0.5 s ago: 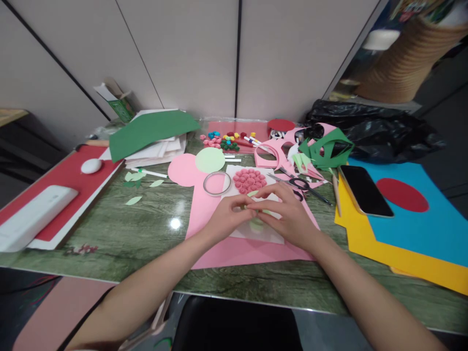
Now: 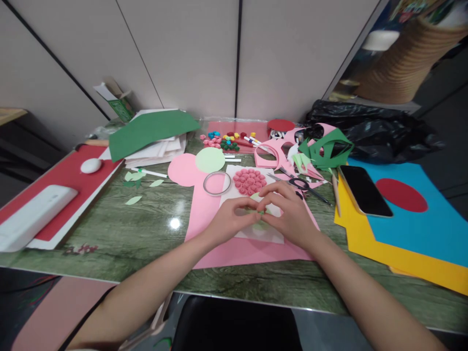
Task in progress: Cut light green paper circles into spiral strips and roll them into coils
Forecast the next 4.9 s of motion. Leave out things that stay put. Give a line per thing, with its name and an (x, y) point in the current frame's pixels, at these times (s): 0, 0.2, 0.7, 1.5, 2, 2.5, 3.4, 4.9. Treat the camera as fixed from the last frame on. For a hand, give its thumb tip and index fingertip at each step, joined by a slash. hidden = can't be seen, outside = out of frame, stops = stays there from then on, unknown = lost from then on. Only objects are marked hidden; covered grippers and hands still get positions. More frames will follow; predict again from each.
right hand: (259, 208)/(261, 213) (260, 208)/(263, 215) (259, 208)/(250, 208) (261, 211)/(264, 215) (258, 213)/(248, 214) (259, 209)/(260, 213) (258, 211)/(253, 214) (258, 210)/(258, 215)

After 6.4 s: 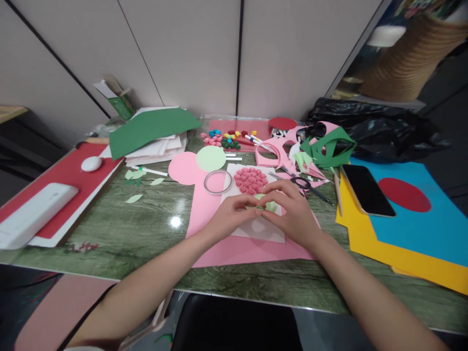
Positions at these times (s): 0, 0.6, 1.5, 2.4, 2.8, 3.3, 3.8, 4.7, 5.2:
right hand: (261, 204)/(261, 208) (261, 206)/(259, 208) (260, 207)/(263, 212) (262, 207)/(261, 212) (261, 211)/(265, 216) (259, 211)/(251, 211) (260, 209)/(264, 214) (258, 209)/(253, 211) (261, 210)/(266, 214)

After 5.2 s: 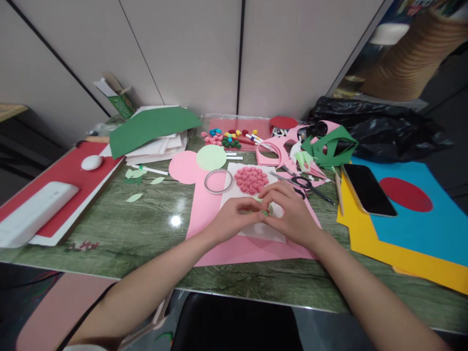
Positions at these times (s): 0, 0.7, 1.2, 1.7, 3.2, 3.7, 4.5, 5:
left hand: (266, 216)/(268, 216) (260, 209)/(261, 212) (266, 213)/(265, 213) (260, 213)/(260, 216) (267, 218)/(266, 217) stops
right hand: (262, 210)/(267, 214) (259, 208)/(253, 208) (259, 208)/(264, 212) (258, 211)/(252, 212) (260, 211)/(261, 215) (260, 211)/(262, 213) (262, 210)/(264, 212) (262, 213)/(255, 211)

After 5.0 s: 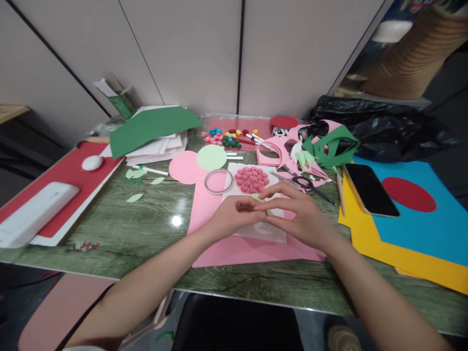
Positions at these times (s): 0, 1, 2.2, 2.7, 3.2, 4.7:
light green paper spiral: (263, 206) (263, 206) (262, 205) (263, 206) (259, 201) (257, 196)
left hand: (268, 216)/(265, 217) (265, 216)/(263, 216) (264, 211)/(265, 210) (264, 210)/(264, 207) (262, 208)/(261, 202) (262, 206)/(260, 200)
right hand: (262, 214)/(255, 212) (261, 213)/(259, 212) (261, 208)/(257, 206) (265, 205)/(257, 206) (264, 204)/(264, 203) (264, 203)/(264, 200)

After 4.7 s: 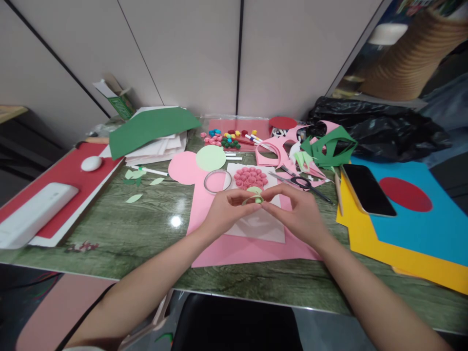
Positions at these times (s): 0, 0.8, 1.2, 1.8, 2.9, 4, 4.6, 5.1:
light green paper spiral: (256, 196) (255, 196) (254, 194) (256, 197) (256, 199) (256, 198) (256, 207) (257, 209)
right hand: (262, 203)/(262, 200) (264, 203)/(261, 188) (264, 203)/(261, 191) (267, 206)/(260, 190) (262, 202)/(262, 200) (265, 201)/(258, 197) (262, 205)/(250, 196) (264, 203)/(251, 189)

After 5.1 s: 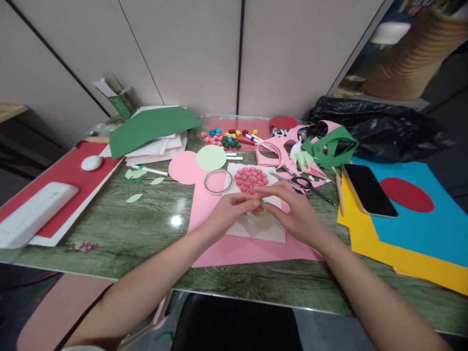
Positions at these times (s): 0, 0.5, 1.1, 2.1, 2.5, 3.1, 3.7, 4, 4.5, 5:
light green paper spiral: (258, 210) (259, 210) (267, 208) (267, 211) (268, 210) (261, 211) (271, 210) (268, 206) (263, 213) (270, 211)
left hand: (261, 202)/(263, 208) (259, 204)/(260, 209) (264, 210)/(264, 211) (266, 213)/(266, 211) (265, 212)/(265, 211) (264, 209)/(263, 214) (266, 216)/(266, 214) (261, 210)/(261, 209) (263, 210)/(263, 211) (266, 214)/(266, 212)
right hand: (265, 203)/(251, 189) (262, 205)/(251, 191) (257, 207)/(249, 195) (264, 205)/(254, 185) (258, 208)/(250, 192) (261, 209)/(248, 188) (257, 208)/(246, 194) (260, 208)/(252, 187) (263, 206)/(256, 177) (260, 209)/(252, 184)

